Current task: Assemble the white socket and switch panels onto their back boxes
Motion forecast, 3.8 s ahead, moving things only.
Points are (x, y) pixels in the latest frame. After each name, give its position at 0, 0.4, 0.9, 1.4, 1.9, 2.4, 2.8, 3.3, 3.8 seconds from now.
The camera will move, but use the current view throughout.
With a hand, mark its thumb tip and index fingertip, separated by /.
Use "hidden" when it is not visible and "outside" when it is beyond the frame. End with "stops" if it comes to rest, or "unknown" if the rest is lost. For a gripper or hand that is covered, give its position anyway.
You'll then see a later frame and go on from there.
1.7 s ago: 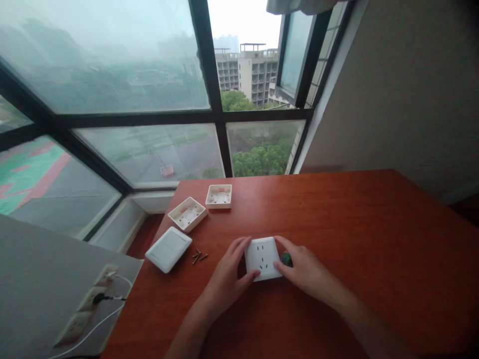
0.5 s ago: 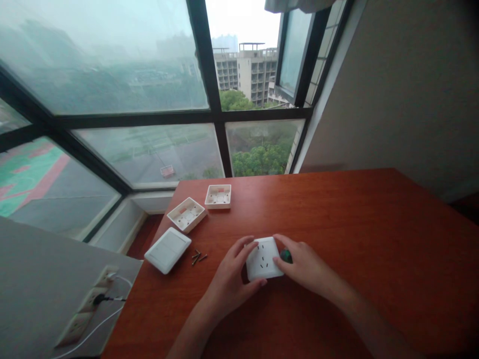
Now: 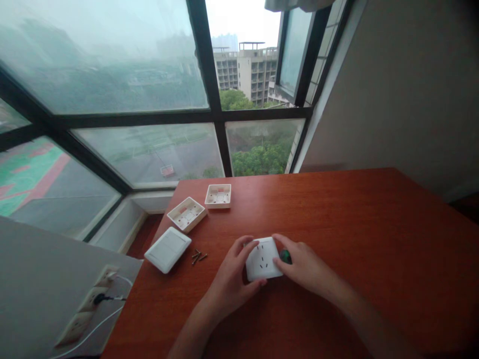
five-hole socket module with dark rim: (263, 257) (264, 257) (264, 257) (266, 259) (266, 259) (266, 258) (268, 259) (241, 236) (223, 222)
white socket cover frame: (263, 257) (263, 258) (262, 258) (266, 260) (266, 260) (265, 259) (268, 260) (241, 236) (223, 222)
green-handled screwdriver: (285, 256) (285, 256) (286, 256) (291, 251) (288, 255) (287, 254) (287, 253) (327, 235) (292, 232)
left hand: (261, 281)/(261, 244) (262, 280)/(260, 242) (263, 279)/(262, 243) (262, 285)/(263, 244) (264, 285)/(264, 245) (264, 282)/(265, 244) (268, 286)/(270, 243) (244, 249)/(239, 220) (224, 232)/(220, 210)
right hand: (278, 260)/(271, 237) (277, 258)/(270, 241) (276, 258)/(269, 242) (279, 252)/(275, 241) (278, 258)/(271, 245) (277, 257)/(269, 244) (278, 258)/(270, 242) (319, 209)/(320, 212) (304, 245)/(297, 233)

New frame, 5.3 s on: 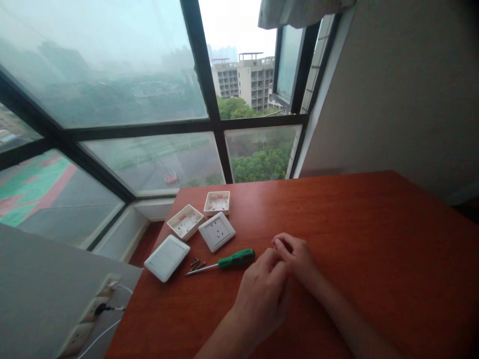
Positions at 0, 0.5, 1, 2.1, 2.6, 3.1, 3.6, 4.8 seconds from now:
left hand: (286, 280)/(294, 278) (285, 256)/(287, 258) (285, 255)/(286, 256) (284, 259)/(287, 256) (285, 261)/(288, 256) stops

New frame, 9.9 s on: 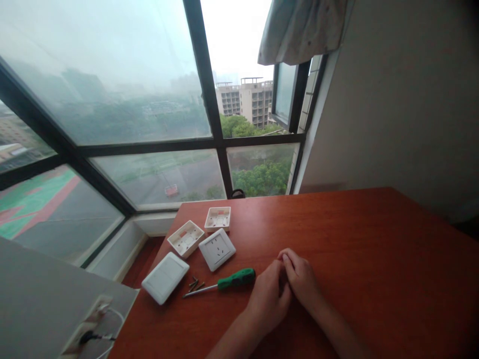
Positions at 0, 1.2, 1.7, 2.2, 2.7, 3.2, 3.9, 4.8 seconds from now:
green-handled screwdriver: (223, 283) (224, 286) (263, 262) (265, 260) (266, 259) (268, 258) (270, 254) (298, 248)
white square back box: (218, 217) (218, 217) (218, 217) (218, 217) (218, 217) (218, 217) (229, 214) (282, 277)
left hand: (287, 286)/(292, 274) (253, 326)/(263, 328) (242, 321)/(253, 314) (203, 305)/(210, 297) (216, 269)/(213, 251) (228, 256)/(219, 229) (232, 227)/(231, 208) (285, 309)/(279, 257)
right hand: (285, 257)/(279, 264) (234, 292)/(231, 286) (268, 267)/(266, 271) (269, 266)/(266, 270) (270, 265)/(267, 269) (270, 263)/(268, 267) (272, 259)/(270, 262) (293, 257)/(293, 256)

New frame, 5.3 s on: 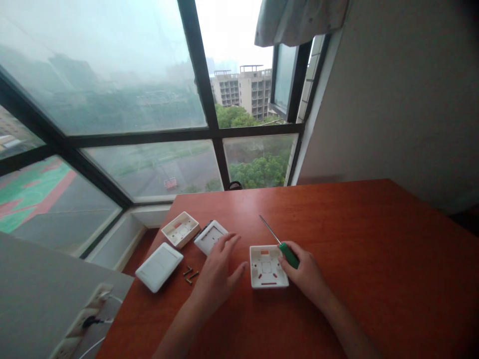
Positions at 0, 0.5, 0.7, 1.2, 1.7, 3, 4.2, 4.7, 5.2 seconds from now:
five-hole socket module with dark rim: (212, 238) (218, 238) (219, 237) (220, 239) (226, 240) (243, 275) stops
white socket cover frame: (211, 237) (220, 239) (220, 237) (222, 239) (228, 240) (242, 273) stops
green-handled screwdriver: (283, 246) (287, 242) (287, 242) (287, 243) (287, 242) (300, 327) stops
left hand: (240, 261)/(241, 237) (223, 249)/(214, 224) (220, 247)/(214, 224) (224, 247)/(216, 226) (228, 252)/(226, 224) (243, 293)/(248, 255) (249, 293)/(248, 254) stops
right hand: (281, 258)/(278, 250) (284, 250)/(282, 249) (284, 250)/(282, 249) (285, 250)/(282, 249) (284, 250)/(282, 249) (310, 345)/(294, 319) (309, 352)/(298, 321) (310, 347)/(299, 322) (307, 346)/(296, 322)

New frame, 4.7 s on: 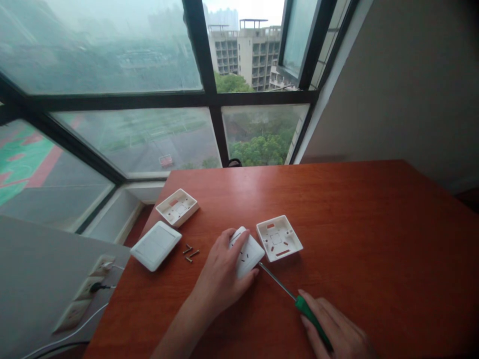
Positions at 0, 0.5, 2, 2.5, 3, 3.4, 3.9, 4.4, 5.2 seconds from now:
five-hole socket module with dark rim: (247, 253) (247, 252) (248, 261) (248, 261) (248, 261) (256, 260) (243, 254) (272, 250) (277, 248)
white socket cover frame: (248, 252) (247, 251) (219, 225) (224, 220) (239, 221) stops
green-handled screwdriver: (300, 302) (299, 301) (300, 304) (304, 299) (307, 294) (312, 231) (295, 228) (297, 237) (297, 237)
white square back box: (279, 238) (279, 238) (279, 238) (279, 238) (279, 238) (279, 238) (282, 240) (293, 247) (295, 253)
left hand: (251, 269)/(249, 233) (250, 268)/(249, 232) (226, 235)/(223, 209) (229, 231)/(227, 208) (238, 226)/(239, 207) (257, 274)/(254, 237) (241, 267)/(241, 232) (269, 269)/(277, 229) (277, 268)/(284, 230)

